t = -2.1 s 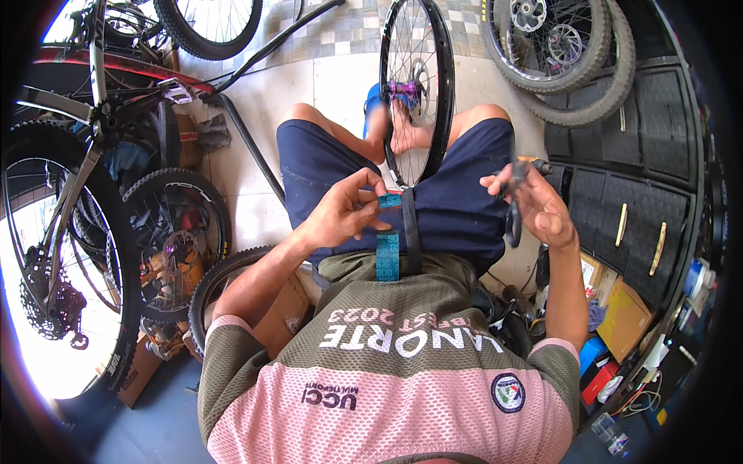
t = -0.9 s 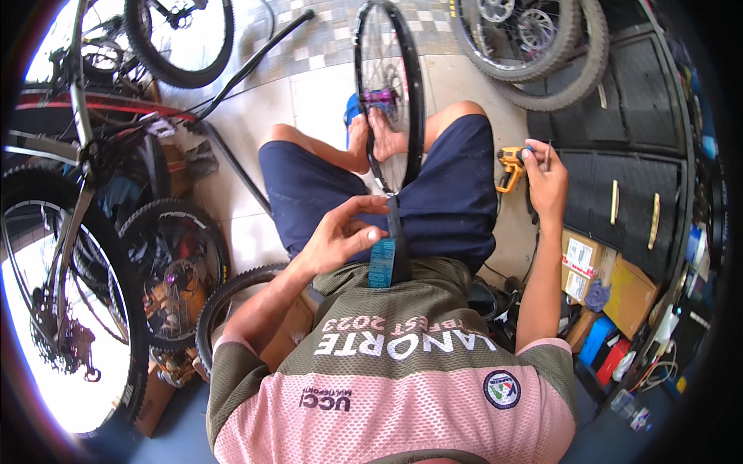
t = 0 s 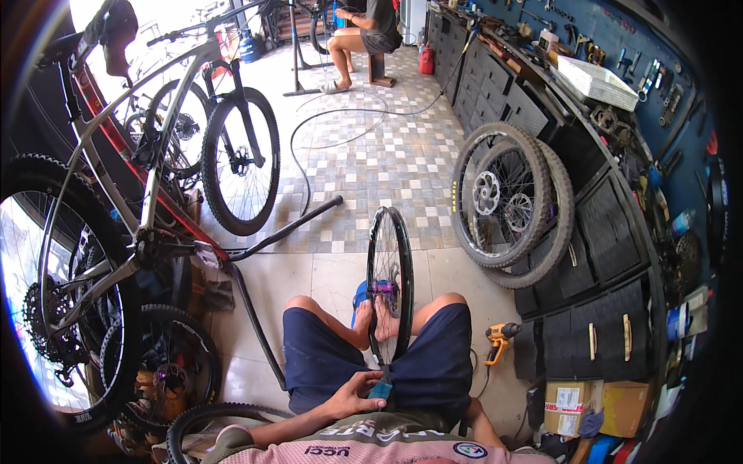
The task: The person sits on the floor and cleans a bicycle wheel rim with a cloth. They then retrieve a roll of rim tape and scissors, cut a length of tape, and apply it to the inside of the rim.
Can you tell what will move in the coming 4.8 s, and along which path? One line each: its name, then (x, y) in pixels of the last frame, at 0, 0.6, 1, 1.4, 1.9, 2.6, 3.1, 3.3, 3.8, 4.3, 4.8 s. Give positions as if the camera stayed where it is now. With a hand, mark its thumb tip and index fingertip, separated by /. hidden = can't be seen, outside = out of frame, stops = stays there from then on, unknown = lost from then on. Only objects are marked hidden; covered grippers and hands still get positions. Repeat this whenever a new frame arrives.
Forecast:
teal rim tape roll: (380, 393) (372, 362) (362, 249) (377, 261) (395, 223) (400, 237) (407, 235) (404, 224) stops
black-handled scissors: (509, 330) (507, 328) (466, 269) (433, 263) (448, 242) (433, 250) (433, 274) (435, 279) (427, 285) (421, 282) (419, 282)
left hand: (383, 403)/(379, 374) (383, 387)/(383, 341) (377, 281)/(356, 217) (388, 293)/(378, 223) (390, 219)/(362, 190) (382, 212)/(398, 217) (410, 217)/(421, 229) (416, 230)/(420, 230) (415, 244)/(421, 232) stops
right hand: (454, 399)/(452, 403) (491, 323)/(487, 325) (434, 263)/(431, 243) (408, 268)/(412, 250) (423, 243)/(431, 239) (419, 248)/(424, 247) (416, 263)/(417, 270) (417, 270)/(417, 278) (412, 280)/(417, 287) stops

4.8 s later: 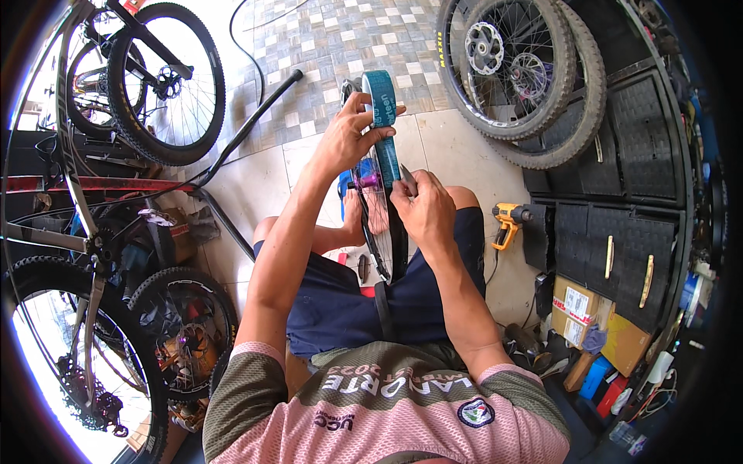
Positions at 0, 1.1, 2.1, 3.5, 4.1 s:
teal rim tape roll: (380, 97) (380, 99) (368, 99) (334, 82) (333, 86)
black-handled scissors: (410, 183) (409, 182) (406, 190) (387, 211) (390, 215)
left hand: (393, 135)/(400, 112) (393, 135)/(400, 115) (386, 132)/(392, 117) (356, 111)/(356, 95) (356, 112)/(356, 98)
right hand: (397, 185)/(410, 183) (388, 186)/(409, 189) (382, 178)/(378, 187) (370, 209)/(367, 211) (372, 209)/(368, 213)

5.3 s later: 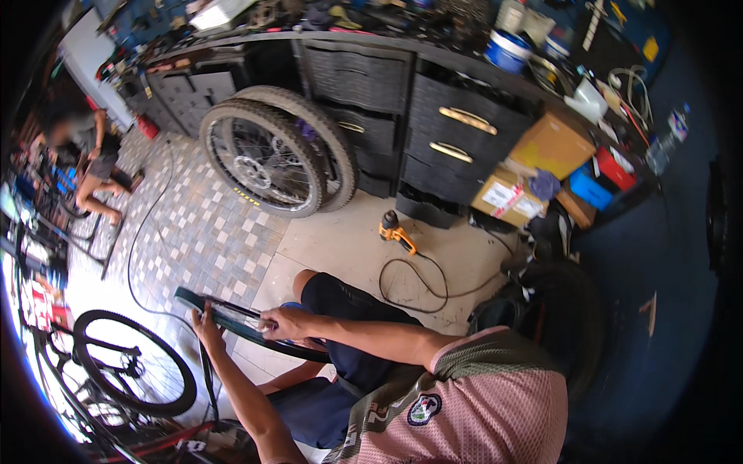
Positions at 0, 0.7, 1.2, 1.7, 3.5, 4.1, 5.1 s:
teal rim tape roll: (189, 298) (183, 304) (176, 313) (175, 319) (199, 303) stops
black-handled scissors: (260, 317) (468, 81) hidden hidden hidden hidden hidden
blue-grey cloth: (543, 184) (540, 179) (538, 175) (531, 182) (274, 315) (288, 314) (299, 311)
left hand: (205, 303)/(195, 306) (198, 307)/(188, 310) (193, 315)/(186, 314) (215, 313)/(208, 296) (217, 306)/(211, 307) stops
right hand: (263, 331)/(266, 325) (460, 93)/(460, 84) (536, 166)/(547, 165) (557, 201)/(561, 199) (229, 318)/(229, 296) (238, 318)/(237, 300) (290, 334)/(290, 325)

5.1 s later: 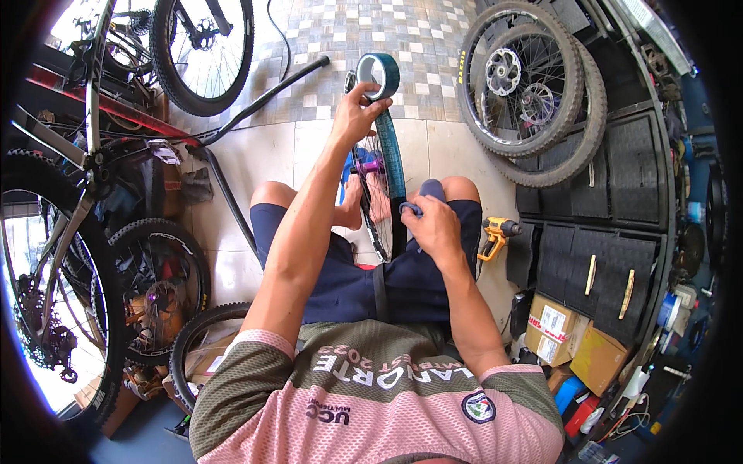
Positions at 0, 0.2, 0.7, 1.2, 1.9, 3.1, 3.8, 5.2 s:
teal rim tape roll: (377, 75) (372, 72) (369, 76) (368, 79) (383, 118) (386, 85) (378, 28) (376, 52)
blue-grey cloth: (425, 197) (415, 205) (409, 216) (409, 209) (395, 176) (384, 185) stops
left hand: (389, 102)/(378, 90) (386, 100)/(373, 89) (384, 103)/(371, 91) (379, 109)/(367, 95) (389, 149)/(380, 129) (399, 70)/(406, 82) (391, 49)/(391, 41) (387, 73)/(388, 62)
right hand: (405, 206)/(410, 198) (393, 163)/(399, 158) (384, 191)/(403, 172) (381, 211)/(384, 201) (379, 177)/(388, 163) (378, 183)/(377, 172) stops

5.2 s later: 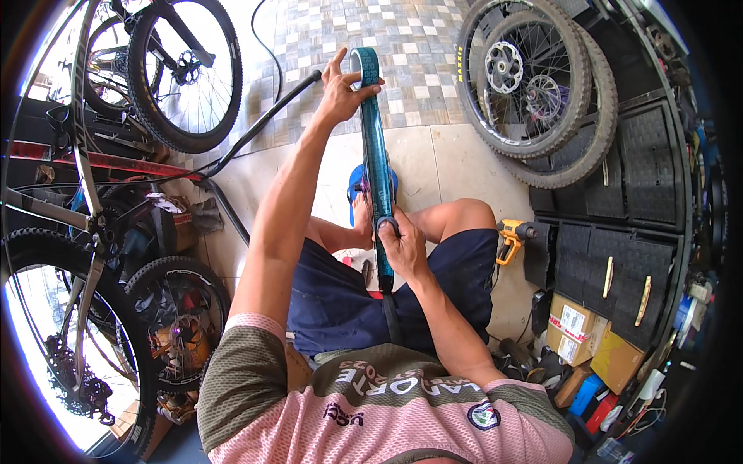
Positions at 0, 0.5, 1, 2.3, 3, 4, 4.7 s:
teal rim tape roll: (365, 70) (360, 71) (365, 71) (359, 93) (367, 163) (351, 72) (347, 32)
blue-grey cloth: (387, 225) (385, 225) (400, 245) (405, 199) (389, 208) (385, 218) (390, 226)
left hand: (380, 92)/(379, 80) (374, 93)/(372, 81) (378, 95)/(365, 86) (380, 117)/(368, 110) (381, 188)/(374, 168) (347, 40)/(367, 54) (367, 53)/(365, 44)
right hand: (382, 219)/(381, 205) (379, 222)/(381, 199) (384, 212)/(407, 173) (395, 194)/(426, 164) (378, 208)/(387, 200) (379, 216)/(379, 215) (385, 223)/(383, 221)

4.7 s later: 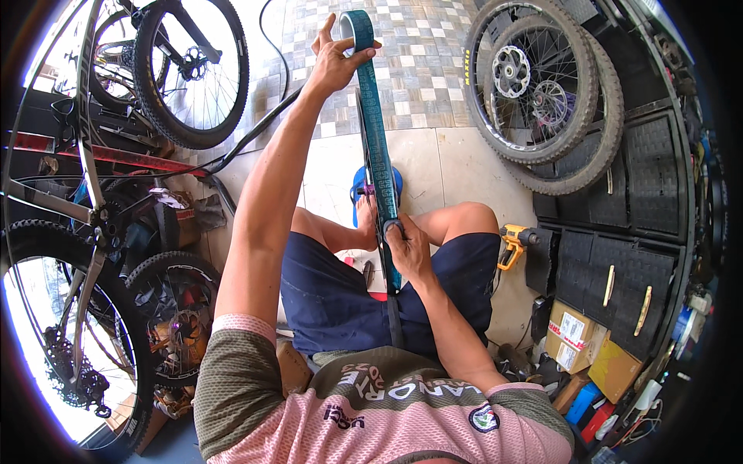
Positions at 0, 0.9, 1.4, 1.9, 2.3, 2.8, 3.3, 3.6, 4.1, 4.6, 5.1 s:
teal rim tape roll: (356, 32) (357, 56) (349, 44) (346, 25) (349, 42) (364, 26) (351, 35) (353, 45) (354, 57) (353, 65) (357, 68)
left hand: (376, 54)/(374, 45) (372, 77)/(372, 68) (366, 65)/(365, 57) (361, 52)/(361, 41) (364, 64)/(364, 55) (370, 44)/(373, 28) (366, 60)/(366, 51) (369, 67)/(368, 59) (370, 77)/(370, 69) (369, 85)/(370, 76) (370, 88)/(369, 80)

